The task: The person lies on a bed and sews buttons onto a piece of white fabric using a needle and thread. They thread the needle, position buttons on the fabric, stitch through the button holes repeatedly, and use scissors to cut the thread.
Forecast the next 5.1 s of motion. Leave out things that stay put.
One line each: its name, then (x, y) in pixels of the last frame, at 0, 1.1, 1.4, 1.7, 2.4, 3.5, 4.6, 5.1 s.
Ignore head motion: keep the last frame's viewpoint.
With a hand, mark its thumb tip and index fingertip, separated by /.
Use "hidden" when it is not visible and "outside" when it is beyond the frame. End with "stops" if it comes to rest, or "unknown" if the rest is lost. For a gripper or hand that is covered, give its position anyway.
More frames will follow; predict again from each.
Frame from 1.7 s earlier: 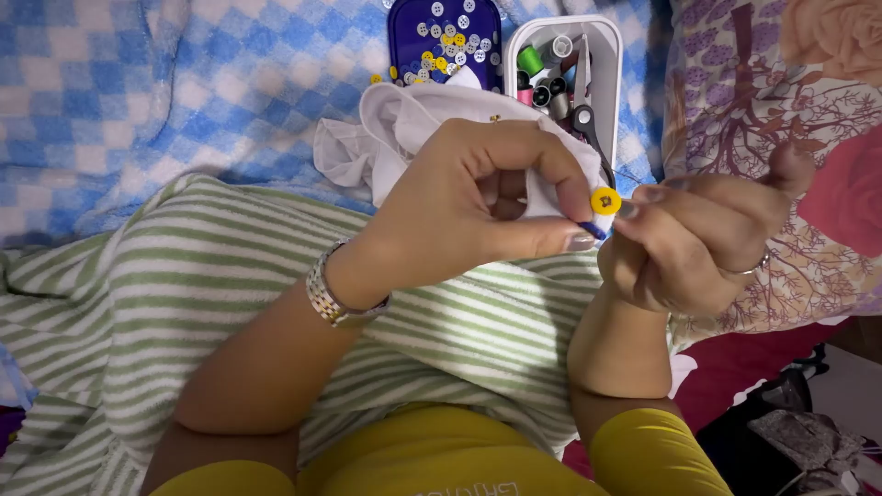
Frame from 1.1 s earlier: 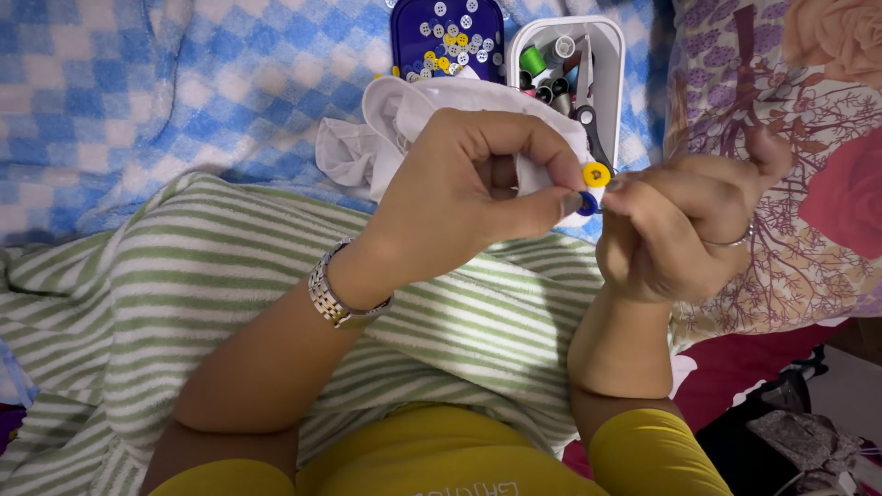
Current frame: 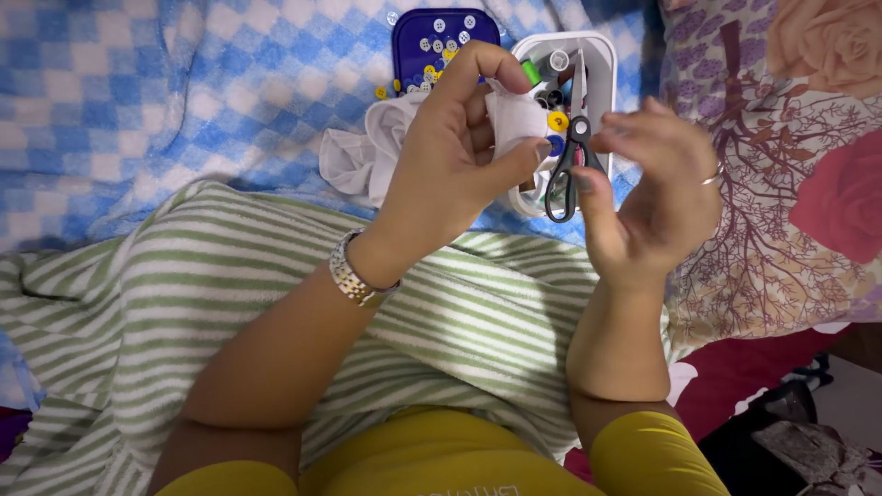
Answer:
white fabric: (386, 145) (419, 139) (411, 136) (483, 175) (429, 93) (395, 87) (493, 174) (534, 169)
sewing needle with thread: hidden (586, 126) hidden hidden hidden hidden (641, 231) (615, 215)
blue button: (554, 145) (577, 120) hidden hidden hidden hidden (568, 70) (630, 156)
left hand: (542, 153)/(519, 89) (568, 123)/(577, 81) (562, 118)/(564, 102) (551, 82)/(579, 67) outside outside (550, 95)/(571, 46) (601, 174)/(626, 156)
right hand: (576, 162)/(610, 141) (583, 130)/(609, 143) (580, 134)/(581, 161) (756, 288)/(725, 268) (806, 364)/(787, 357) (743, 367)/(741, 362) (653, 244)/(654, 238) (618, 231)/(630, 219)

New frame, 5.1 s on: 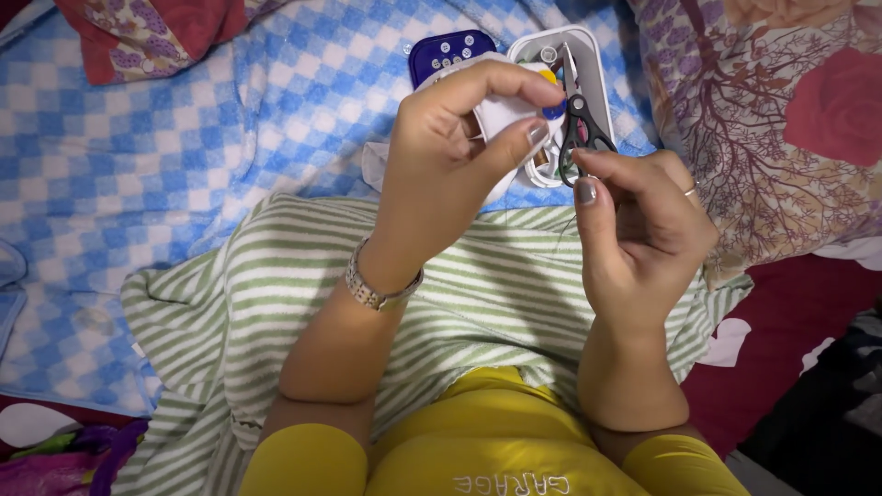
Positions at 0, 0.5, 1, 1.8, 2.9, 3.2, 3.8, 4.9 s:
white fabric: (489, 131) (506, 127) (498, 123) (487, 75) (511, 160) (504, 125) (506, 129) (496, 129)
sewing needle with thread: (576, 167) (570, 150) hidden hidden (577, 143) (576, 145) (574, 151) hidden
blue button: (554, 107) (570, 134) hidden hidden (567, 127) (547, 110) (562, 127) hidden
left hand: (540, 126)/(549, 107) (557, 145)/(579, 122) (553, 172)/(610, 150) (543, 106)/(571, 66) (546, 128)/(575, 97) (538, 128)/(555, 88) (564, 149)/(571, 103) (556, 156)/(608, 121)
right hand: (583, 180)/(587, 167) (582, 175)/(592, 155) (592, 176)/(599, 161) (588, 157)/(586, 165) (597, 158)/(598, 150) (652, 170)/(632, 133) (593, 177)/(604, 154) (577, 151)/(585, 141)

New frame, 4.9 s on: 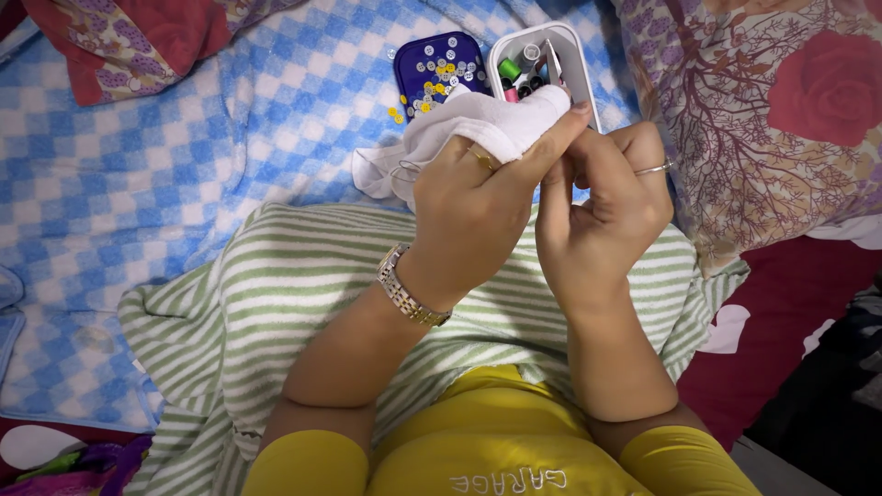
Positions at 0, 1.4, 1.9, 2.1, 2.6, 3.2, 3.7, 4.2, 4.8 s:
white fabric: (469, 127) (449, 127) (458, 128) (461, 128) (459, 125) (491, 149) (490, 117) (418, 151) (392, 143)
sewing needle with thread: hidden (581, 178) (582, 179) (580, 177) (566, 177) (552, 178) (624, 117) (675, 75) (739, 118)
blue button: hidden (549, 159) hidden hidden hidden (543, 159) (537, 163) (421, 75) (318, 12)
left hand: (533, 151)/(580, 114) (534, 174)/(565, 133) (534, 178)/(569, 141) (526, 183)/(574, 143) (527, 170)/(569, 135) (533, 173)/(558, 120) (525, 168)/(564, 131) (414, 92)/(413, 38) (294, 29)/(301, 26)
right hand: (555, 144)/(562, 134) (612, 211)/(611, 187) (610, 212)/(611, 189) (610, 220)/(605, 184) (579, 176)/(578, 162) (589, 146)/(586, 140) (566, 129)/(525, 122) (689, 81)/(683, 89) (738, 120)/(733, 131)

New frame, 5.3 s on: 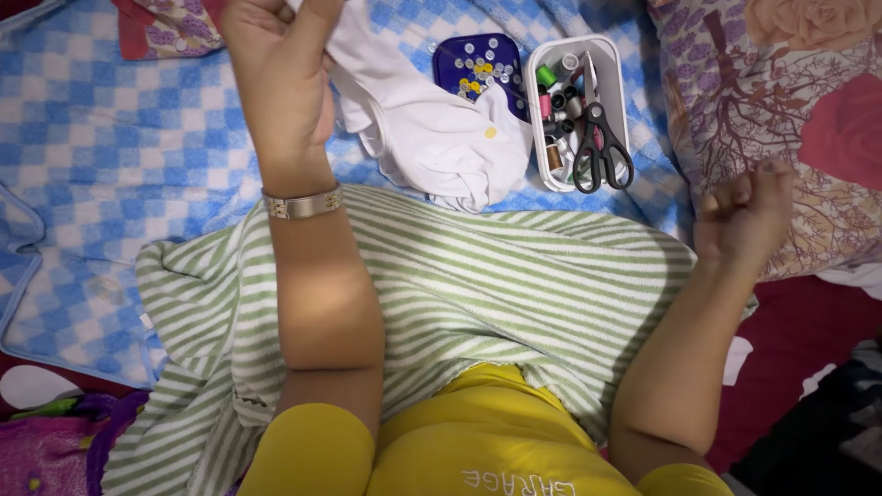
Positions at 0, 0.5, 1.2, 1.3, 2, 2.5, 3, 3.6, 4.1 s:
white fabric: (430, 132) (452, 147) (444, 159) (434, 149) (439, 134) (441, 144) (433, 138) (416, 107) (421, 138)
sewing needle with thread: (774, 163) (528, 105) (462, 127) (468, 131) hidden hidden hidden hidden hidden
blue button: hidden hidden hidden hidden hidden (448, 88) (459, 69) (398, 132) (420, 90)
left hand: outside (433, 50)/(427, 22) (465, 94)/(468, 80) (462, 79)/(466, 62) (433, 108)/(439, 99) (449, 101)/(456, 69) (450, 87)/(456, 53) (384, 143)/(385, 118) (421, 105)/(426, 69)
right hand: (769, 162)/(769, 168) (522, 116)/(526, 114) (461, 114)/(465, 117) (465, 119)/(466, 125) (481, 191)/(483, 190) (474, 109)/(470, 97) (479, 89)/(490, 94) (499, 111)/(502, 115) (484, 89)/(485, 81)

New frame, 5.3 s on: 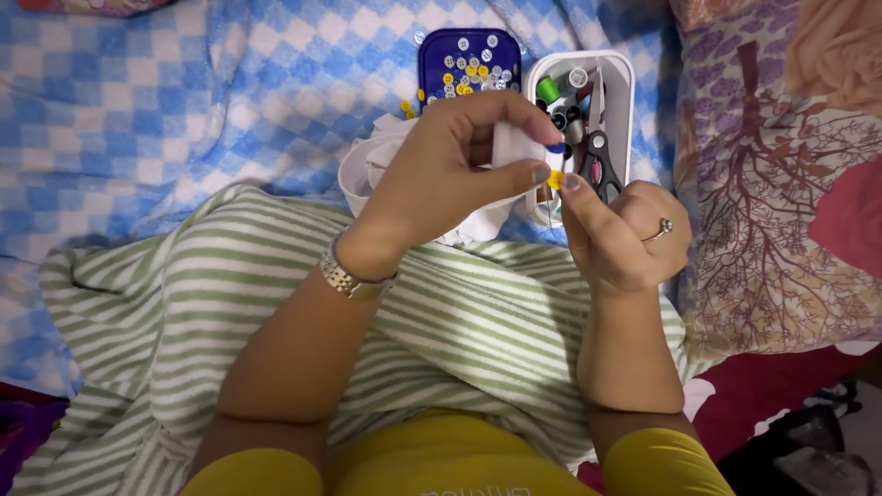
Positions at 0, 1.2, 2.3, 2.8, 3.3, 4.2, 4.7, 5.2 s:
white fabric: (475, 193) (411, 148) (412, 149) (498, 144) (503, 150) (511, 151) (511, 150) (488, 189)
blue button: (555, 147) (576, 147) (569, 147) (555, 137) (560, 149) (565, 152) (567, 153) (554, 129)
yellow button: (555, 179) (564, 167) (564, 168) (552, 160) (555, 171) (559, 173) (562, 174) (550, 148)
left hand: (537, 176)/(546, 138) (541, 166)/(566, 146) (553, 181)/(572, 136) (541, 166)/(556, 123) (545, 175)/(567, 125) (553, 174)/(574, 129) (554, 178)/(570, 133) (541, 155)/(560, 107)
right hand: (564, 173)/(569, 180) (581, 169)/(577, 167) (574, 171)/(573, 171) (589, 154)/(592, 131) (575, 157)/(579, 163) (571, 164)/(574, 165) (571, 169)/(574, 170) (563, 167)/(580, 153)

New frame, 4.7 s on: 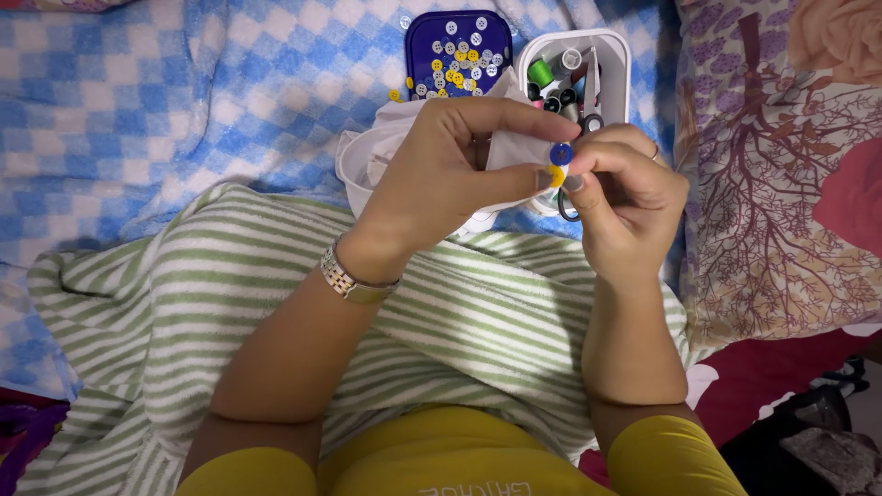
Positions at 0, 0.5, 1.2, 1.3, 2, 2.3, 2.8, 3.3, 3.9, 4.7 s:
white fabric: (503, 152) (481, 191) (458, 195) (447, 198) (420, 159) (423, 157) (454, 228) (482, 258) (499, 274) (509, 260)
sewing needle with thread: (565, 176) (559, 144) (608, 381) (693, 397) (779, 455) (766, 429) (655, 271) (588, 199) (574, 172) (581, 167)
blue button: (561, 154) (548, 129) hidden hidden hidden hidden (494, 45) (562, 121) (585, 167) hidden
yellow button: (555, 176) (544, 149) (480, 55) (466, 41) outside outside (494, 73) (557, 154) (578, 186) hidden
left hand: (547, 180)/(565, 134) (535, 156)/(554, 106) (473, 68)/(497, 33) (456, 50)/(467, 28) outside outside (492, 88)/outside (533, 160)/(567, 86) (549, 182)/(620, 143) (562, 177)/(637, 152)
right hand: (567, 169)/(570, 170) (559, 168)/(575, 154) (641, 371)/(646, 363) (750, 401)/(758, 390) outside/(834, 462) (816, 452)/(805, 434) (684, 283)/(690, 277) (615, 216)/(617, 205) (591, 198)/(597, 188) (594, 172)/(649, 182)

